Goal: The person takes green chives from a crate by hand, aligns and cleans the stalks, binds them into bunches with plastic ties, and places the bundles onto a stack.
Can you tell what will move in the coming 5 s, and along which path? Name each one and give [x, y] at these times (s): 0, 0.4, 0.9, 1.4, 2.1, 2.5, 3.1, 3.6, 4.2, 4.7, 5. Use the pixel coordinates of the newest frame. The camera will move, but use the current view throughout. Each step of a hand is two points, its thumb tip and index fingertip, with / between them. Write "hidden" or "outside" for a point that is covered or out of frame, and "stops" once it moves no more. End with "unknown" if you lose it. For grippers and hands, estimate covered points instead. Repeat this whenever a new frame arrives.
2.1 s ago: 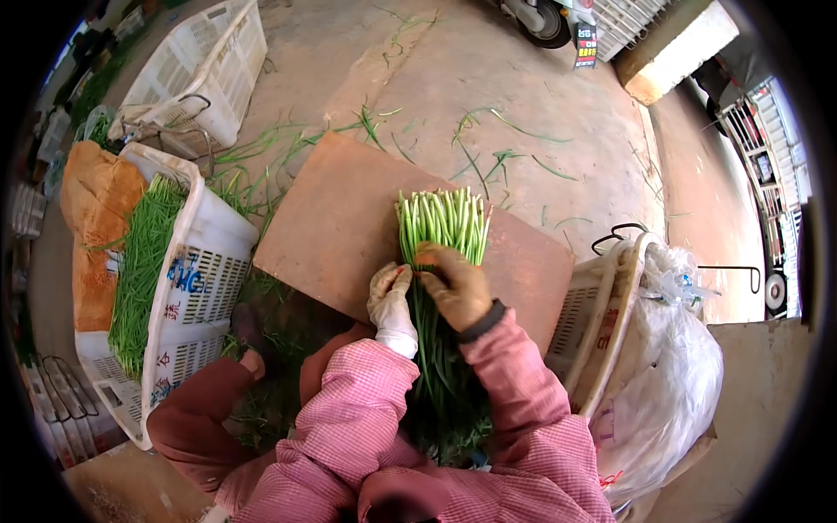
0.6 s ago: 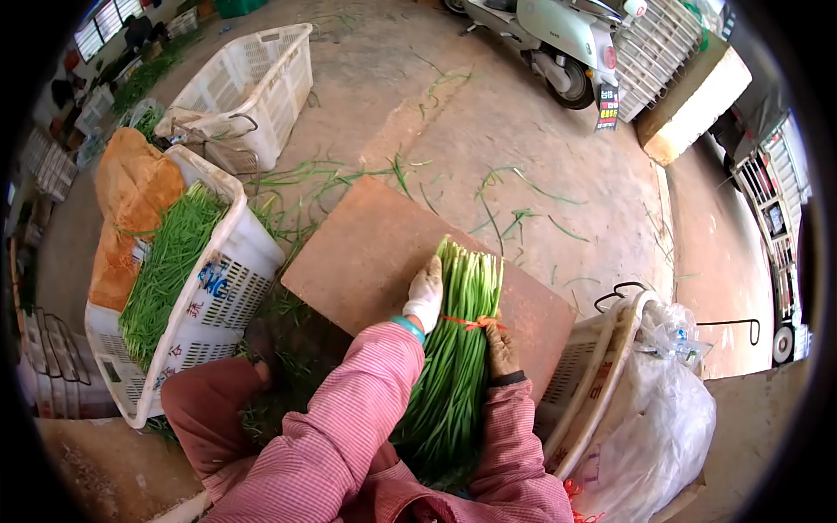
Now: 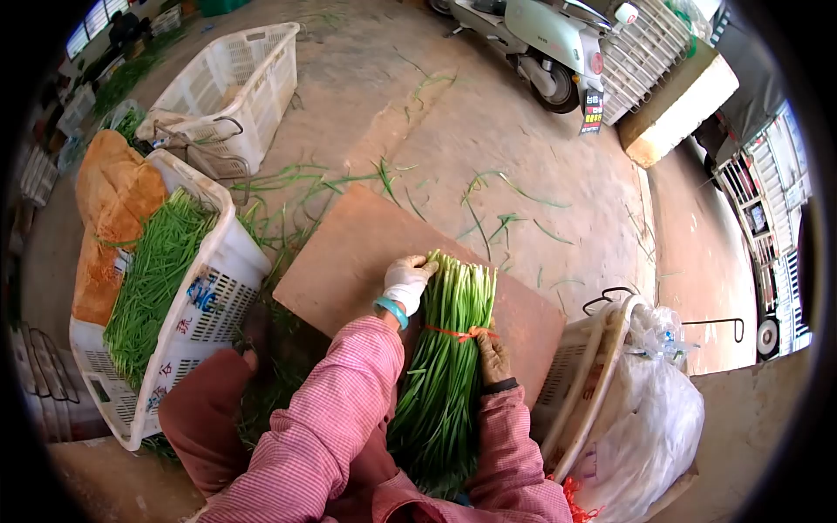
chive bundle with red tie: [450, 360] [447, 359] [448, 354] [442, 341] [432, 343] [432, 346] [434, 344] [437, 344] [459, 347] [450, 366] [460, 350]
few long chive stalks: hidden [422, 308] [419, 298] [416, 279] [262, 153] hidden hidden hidden hidden hidden hidden
single chive leaf: hidden hidden hidden hidden hidden [337, 274] [371, 251] hidden hidden hidden hidden
left hand: [430, 263]/[423, 258] [429, 260]/[424, 252] [430, 250]/[428, 256] [426, 230]/[425, 233] [175, 42]/[178, 46] [230, 258]/[220, 250] [338, 176]/[344, 184] [416, 298]/[381, 263] [407, 309]/[456, 312] [411, 349]/[452, 356] [416, 344]/[457, 343]
right hand: [480, 334]/[470, 334] [480, 335]/[471, 334] [477, 334]/[470, 330] [467, 324]/[460, 322] [459, 324]/[452, 322] [461, 321]/[452, 319] [460, 324]/[453, 324] [468, 325]/[461, 321] [450, 285]/[450, 292] [418, 313]/[429, 316] [430, 320]/[446, 311]

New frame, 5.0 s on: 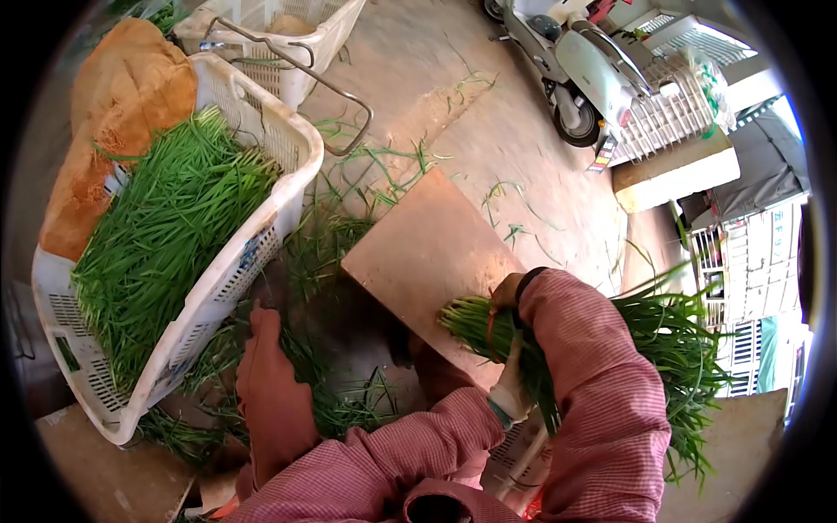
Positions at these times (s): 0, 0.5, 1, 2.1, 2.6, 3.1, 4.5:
chive bundle with red tie: [530, 343] [494, 294] [501, 317] [503, 308] [499, 311] [522, 305] [512, 320]
left hand: [516, 335]/[546, 338] [463, 380]/[452, 355] [446, 368]/[445, 295] [446, 374]/[443, 298] [440, 369]/[440, 308] [447, 360]/[455, 303] [443, 318]/[449, 327]
right hand: [493, 313]/[501, 307] [472, 300]/[465, 292] [471, 344]/[458, 347] [494, 351]/[496, 343] [537, 321]/[536, 312] [471, 297]/[465, 278] [486, 344]/[477, 342]

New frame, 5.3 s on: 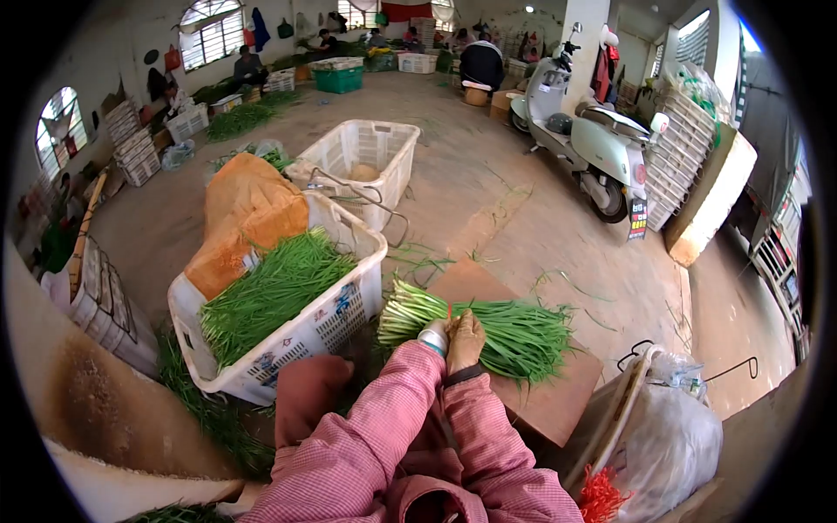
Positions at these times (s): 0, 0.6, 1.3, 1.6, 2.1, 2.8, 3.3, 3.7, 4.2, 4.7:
chive bundle with red tie: [481, 327] [300, 346] [158, 390] [139, 458] hidden hidden hidden hidden hidden hidden
red plastic tie: hidden hidden hidden hidden hidden hidden hidden hidden [619, 496] [660, 453]
left hand: [450, 315]/[460, 321] [327, 383]/[369, 392] [198, 412]/[196, 368] [167, 467]/[149, 431] unknown
right hand: [470, 309]/[456, 321] [398, 404]/[434, 270] [128, 404]/[125, 348] [158, 492]/[120, 426] [220, 423]/[204, 396] [288, 404]/[283, 402] [348, 419]/[342, 405] [593, 485]/[600, 473] [634, 483]/[629, 494] [682, 409]/[679, 410]

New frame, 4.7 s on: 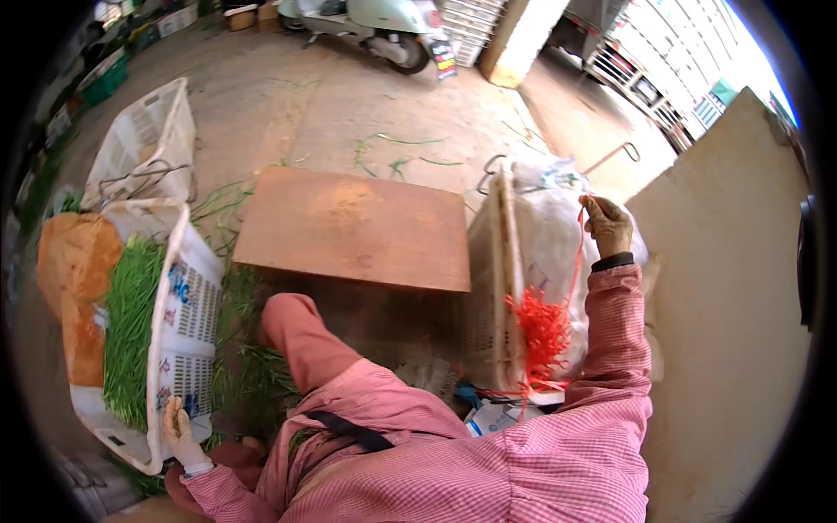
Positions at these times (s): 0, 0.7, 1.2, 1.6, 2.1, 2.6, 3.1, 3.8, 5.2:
red plastic tie: [578, 255] [359, 225] [351, 225] stops
untied bunch of chives: hidden hidden hidden [156, 279] [158, 275] [124, 288] [113, 302] [70, 289] outside
left hand: [179, 414]/[169, 399] [169, 503]/[159, 501] [130, 379]/[108, 366] [170, 281]/[140, 270] [159, 284]/[143, 278] [151, 314]/[124, 297] [137, 321]/[118, 298] [102, 408]/[81, 396] [142, 504]/[121, 486]
right hand: [578, 203]/[574, 205] [321, 245]/[323, 234] [179, 266]/[173, 253] [194, 360]/[179, 347] [170, 339]/[156, 322] [115, 281]/[117, 240] [108, 319]/[88, 277] [57, 230]/[59, 209] unknown

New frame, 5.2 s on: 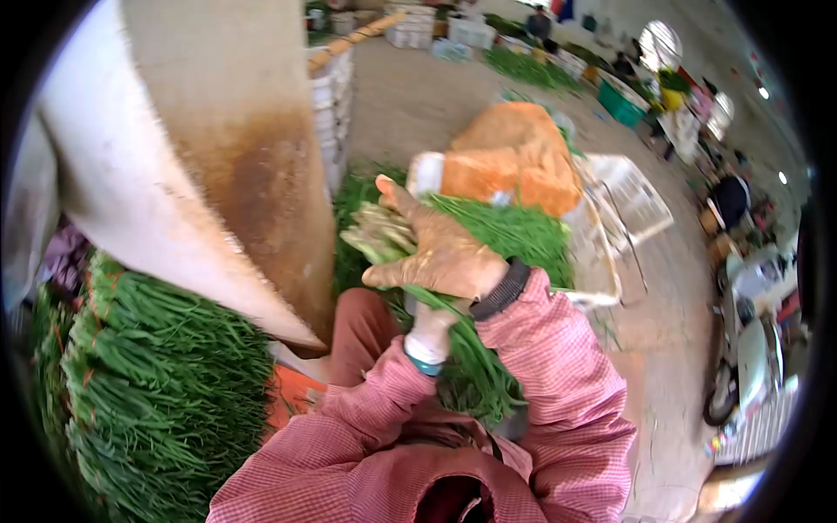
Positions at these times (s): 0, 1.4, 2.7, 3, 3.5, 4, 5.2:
untied bunch of chives: [438, 303] [420, 349] hidden hidden [396, 368] stops
left hand: [465, 304]/[458, 265] [361, 418]/[380, 400] unknown
right hand: [395, 273]/[402, 189] [515, 338]/[510, 332] [445, 355]/[458, 332] [492, 361]/[488, 357] [475, 376]/[481, 357] [470, 370]/[474, 363] [561, 366]/[574, 360]

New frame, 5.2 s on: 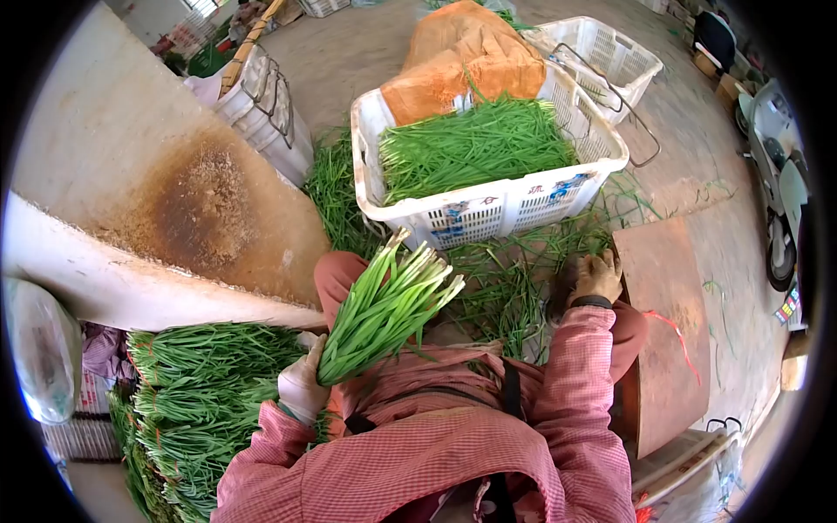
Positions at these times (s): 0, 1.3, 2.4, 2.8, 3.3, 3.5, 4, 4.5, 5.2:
untied bunch of chives: [373, 316] [381, 311] [386, 323] [367, 301] [369, 306] [372, 289] [443, 336] [467, 354] [446, 336]
left hand: [333, 369]/[324, 335] [332, 365]/[328, 336] [348, 401]/[358, 377] [344, 396]/[361, 373] [338, 391]/[348, 367] [335, 365]/[337, 336] [362, 409]/[378, 374] [433, 385]/[456, 354] [419, 363]/[439, 339]
right hand: [577, 260]/[591, 248] [568, 234]/[569, 227] [556, 211]/[546, 222] [471, 292]/[489, 254] [580, 240]/[572, 243] [530, 259]/[541, 254] [476, 256]/[433, 256] [519, 264]/[465, 273] [493, 293]/[462, 275]

